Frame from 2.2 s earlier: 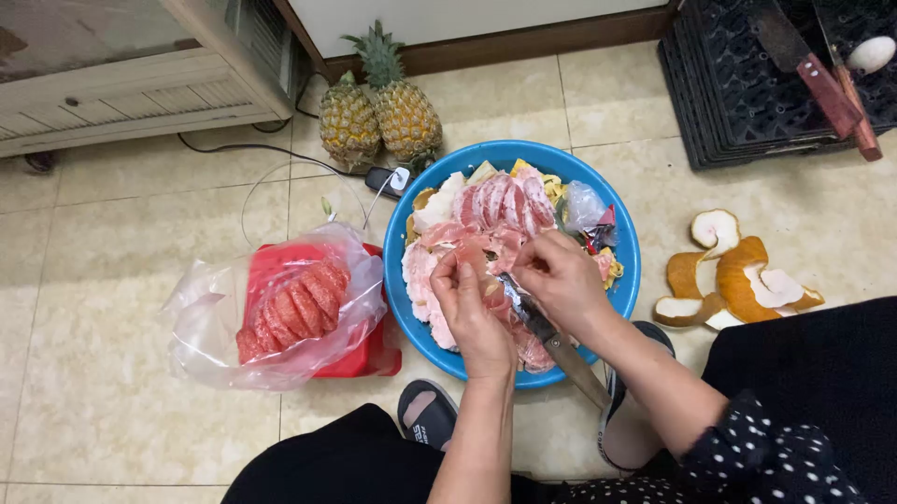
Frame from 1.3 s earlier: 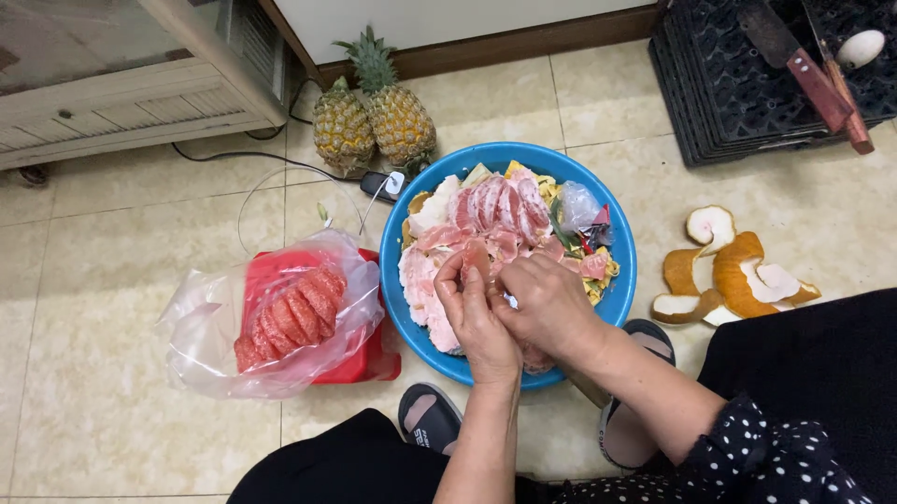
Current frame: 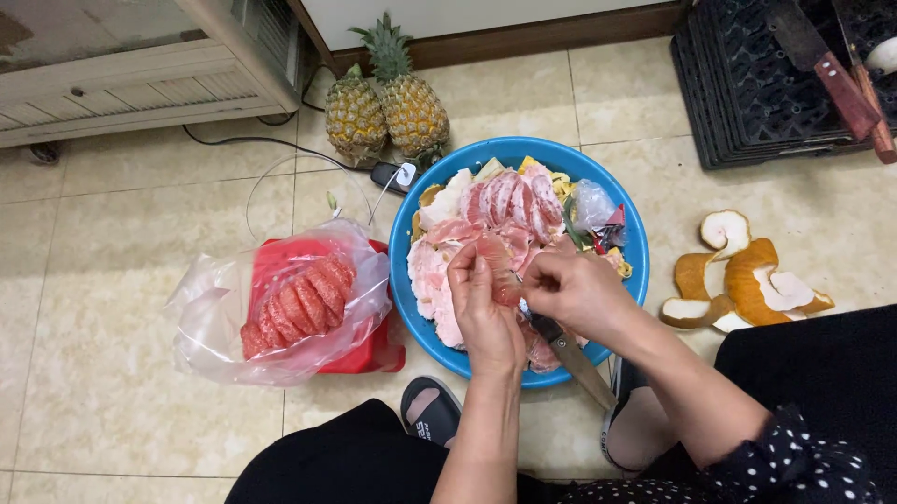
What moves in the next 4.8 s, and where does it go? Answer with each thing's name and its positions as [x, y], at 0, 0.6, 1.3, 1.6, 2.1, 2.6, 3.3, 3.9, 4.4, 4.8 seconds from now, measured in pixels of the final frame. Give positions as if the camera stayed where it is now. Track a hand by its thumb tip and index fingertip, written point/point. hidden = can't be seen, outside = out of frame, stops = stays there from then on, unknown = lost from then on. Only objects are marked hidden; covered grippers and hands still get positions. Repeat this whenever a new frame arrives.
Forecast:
knife with dark blade and brown wooden handle: [563, 346] [547, 326] [581, 313] [563, 348] [555, 332] [524, 308] [573, 319] [552, 310] [573, 317] [590, 322]
pink pomelo segment: [498, 270] [495, 283] [475, 278] [474, 272] [480, 270] [481, 264] [488, 267] [506, 276] [523, 284] [505, 267]
left hand: [481, 260]/[476, 245] [470, 248]/[473, 246] [448, 254]/[460, 244] [444, 255]/[451, 249] [451, 258]/[456, 249] [479, 246]/[480, 244] [465, 249]/[474, 235] [485, 253]/[478, 235] [506, 251]/[509, 228] [477, 246]/[495, 224]
right hand: [521, 297]/[529, 290] [539, 349]/[539, 286] [574, 321]/[561, 281] [566, 375]/[548, 312] [554, 362]/[545, 298] [523, 337]/[501, 285] [576, 354]/[575, 273] [553, 341]/[540, 273] [610, 253]/[592, 201] [589, 355]/[578, 273]

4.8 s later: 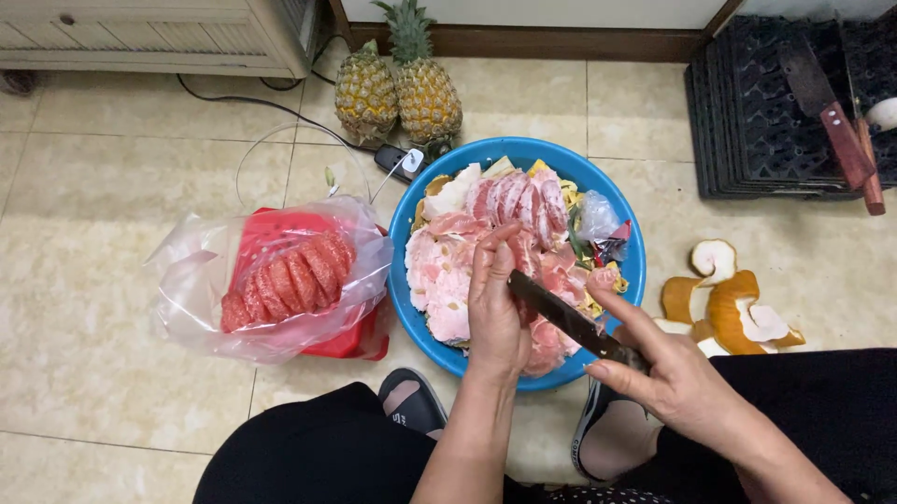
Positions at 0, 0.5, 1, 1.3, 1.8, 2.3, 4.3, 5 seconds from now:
knife with dark blade and brown wooden handle: [596, 339] [569, 305] [680, 237] [596, 330] [571, 308] [632, 264] hidden [546, 332]
pink pomelo segment: [524, 273] [545, 309] [532, 296] [528, 301] [542, 318] [540, 300] [529, 289] [608, 294]
left hand: [499, 248]/[518, 229] [529, 266]/[542, 244] [523, 260]/[532, 239] [515, 259]/[531, 240] [534, 268]/[551, 252] [531, 259]/[540, 245] [514, 290]/[519, 271] [496, 278]/[487, 253]
right hand: [595, 372]/[590, 289] [567, 338]/[557, 270] [672, 251]/[655, 198] [592, 360]/[583, 279] [573, 345]/[558, 273] [630, 281]/[626, 227] [548, 297]/[539, 275] [634, 301]/[628, 263]

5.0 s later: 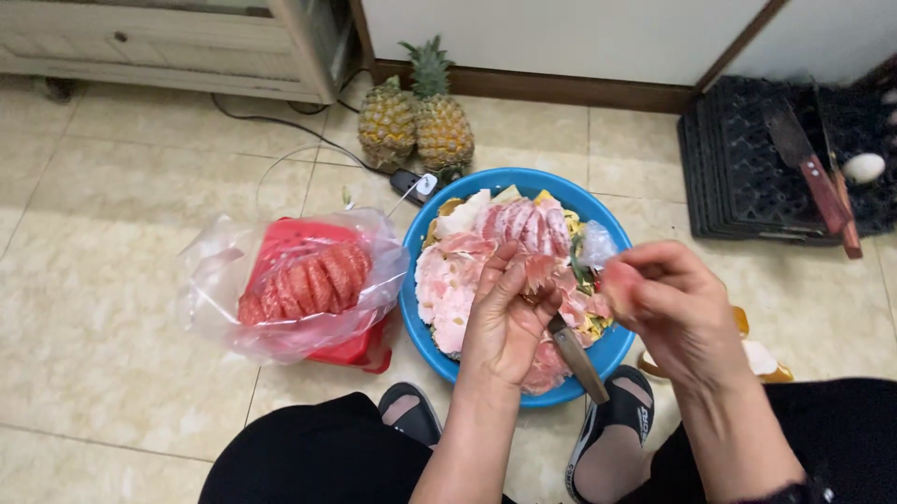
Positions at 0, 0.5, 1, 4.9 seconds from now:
knife with dark blade and brown wooden handle: [563, 336] [563, 336] [563, 336] [615, 244]
left hand: [519, 269]/[511, 250] [483, 261]/[476, 254] [440, 271]/[431, 264] unknown

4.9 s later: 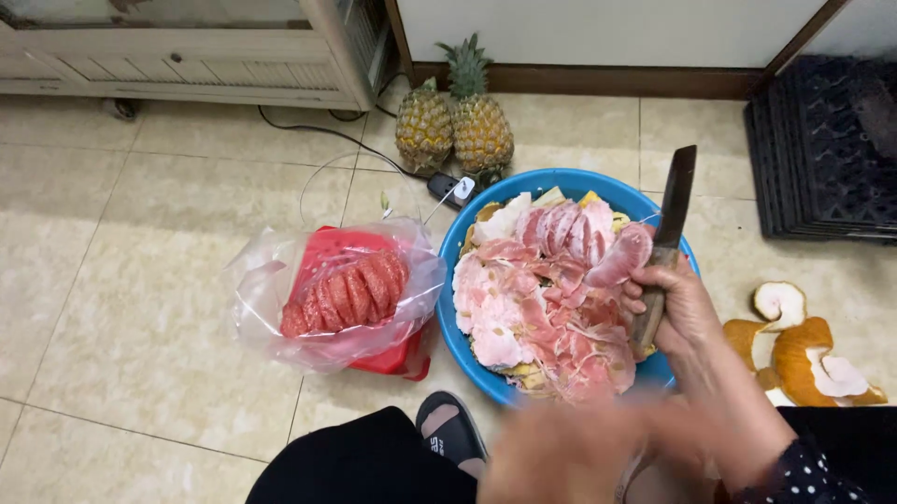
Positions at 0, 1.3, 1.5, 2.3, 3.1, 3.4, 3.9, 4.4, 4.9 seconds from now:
knife with dark blade and brown wooden handle: [664, 249] [614, 379] [615, 377] [595, 370] [571, 336] [590, 357] [599, 341] [613, 335] [612, 311]
pink pomelo segment with pale membrane: [621, 256] [519, 283] [522, 283] [525, 284] [541, 287] [543, 287] [551, 305] [553, 302] [573, 315]
right hand: [634, 276]/[650, 242] [612, 403]/[607, 333] [614, 403]/[606, 333] [600, 400]/[595, 331] [589, 366]/[569, 321] [609, 336]/[572, 334] [599, 362]/[598, 298] [606, 355]/[607, 289] [610, 343]/[614, 275]

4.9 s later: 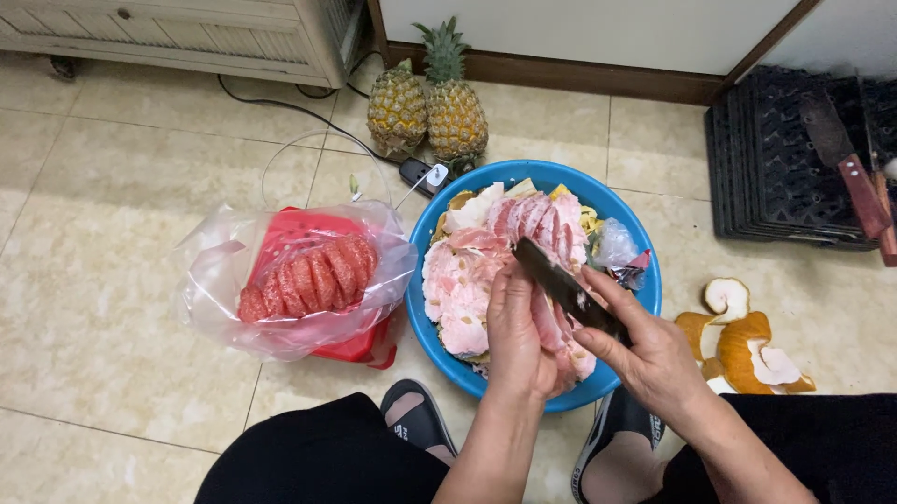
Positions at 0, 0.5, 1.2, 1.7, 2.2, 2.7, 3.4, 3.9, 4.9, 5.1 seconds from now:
knife with dark blade and brown wooden handle: [589, 311] [610, 291] [587, 345] stops
pink pomelo segment with pale membrane: [547, 314] [555, 311] [553, 303] [562, 305] [545, 306] [551, 308] [570, 298] [574, 293] [549, 296] [514, 293]
left hand: [521, 272]/[534, 264] [537, 269]/[540, 285] [526, 270]/[533, 263] [541, 273]/[542, 265] [517, 269]/[524, 268] [525, 270]/[536, 267] [569, 274]/[573, 257] [559, 278]/[563, 265] [540, 274]/[547, 269] [495, 266]/[508, 260]
right hand: [581, 342]/[588, 275] [609, 268]/[593, 245] [568, 295]/[564, 273] [576, 275]/[566, 267] [590, 273]/[588, 270] [570, 297]/[560, 281] [579, 286]/[578, 294] [590, 275]/[584, 283] [570, 281]/[573, 286] [563, 296]/[567, 303]

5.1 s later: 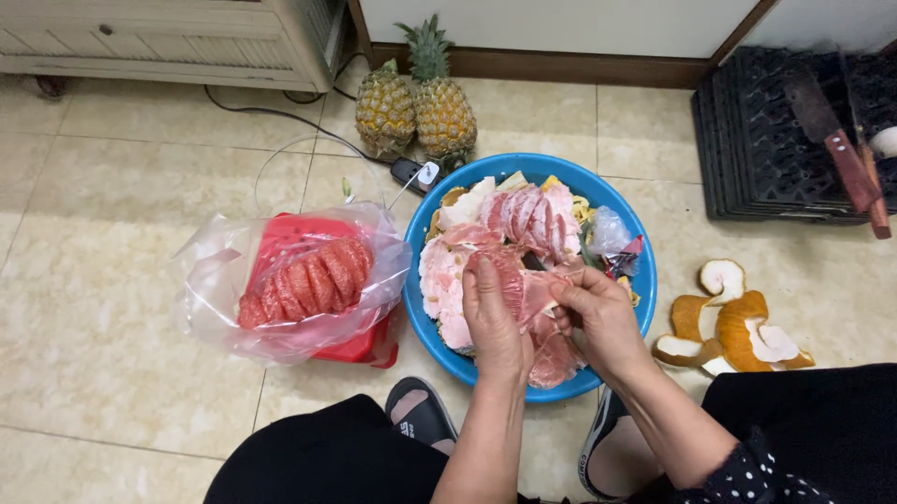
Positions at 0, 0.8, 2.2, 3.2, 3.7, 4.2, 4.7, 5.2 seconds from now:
pink pomelo segment with pale membrane: [506, 284] [515, 279] [547, 283] [556, 282] [552, 277] [517, 277] [510, 282] [514, 287]
left hand: [484, 258]/[497, 252] [501, 258]/[506, 250] [533, 268]/[524, 248] [539, 269]/[538, 248] [550, 269]/[548, 249] [497, 255]/[506, 240] [478, 258]/[488, 240] [480, 252]/[492, 247]
right hand: [556, 285]/[560, 291] [569, 275]/[566, 261] [572, 262]/[578, 218] [582, 250]/[575, 243] [566, 272]/[561, 264] [557, 282]/[547, 278] [537, 312]/[535, 302] [526, 313]/[535, 297]

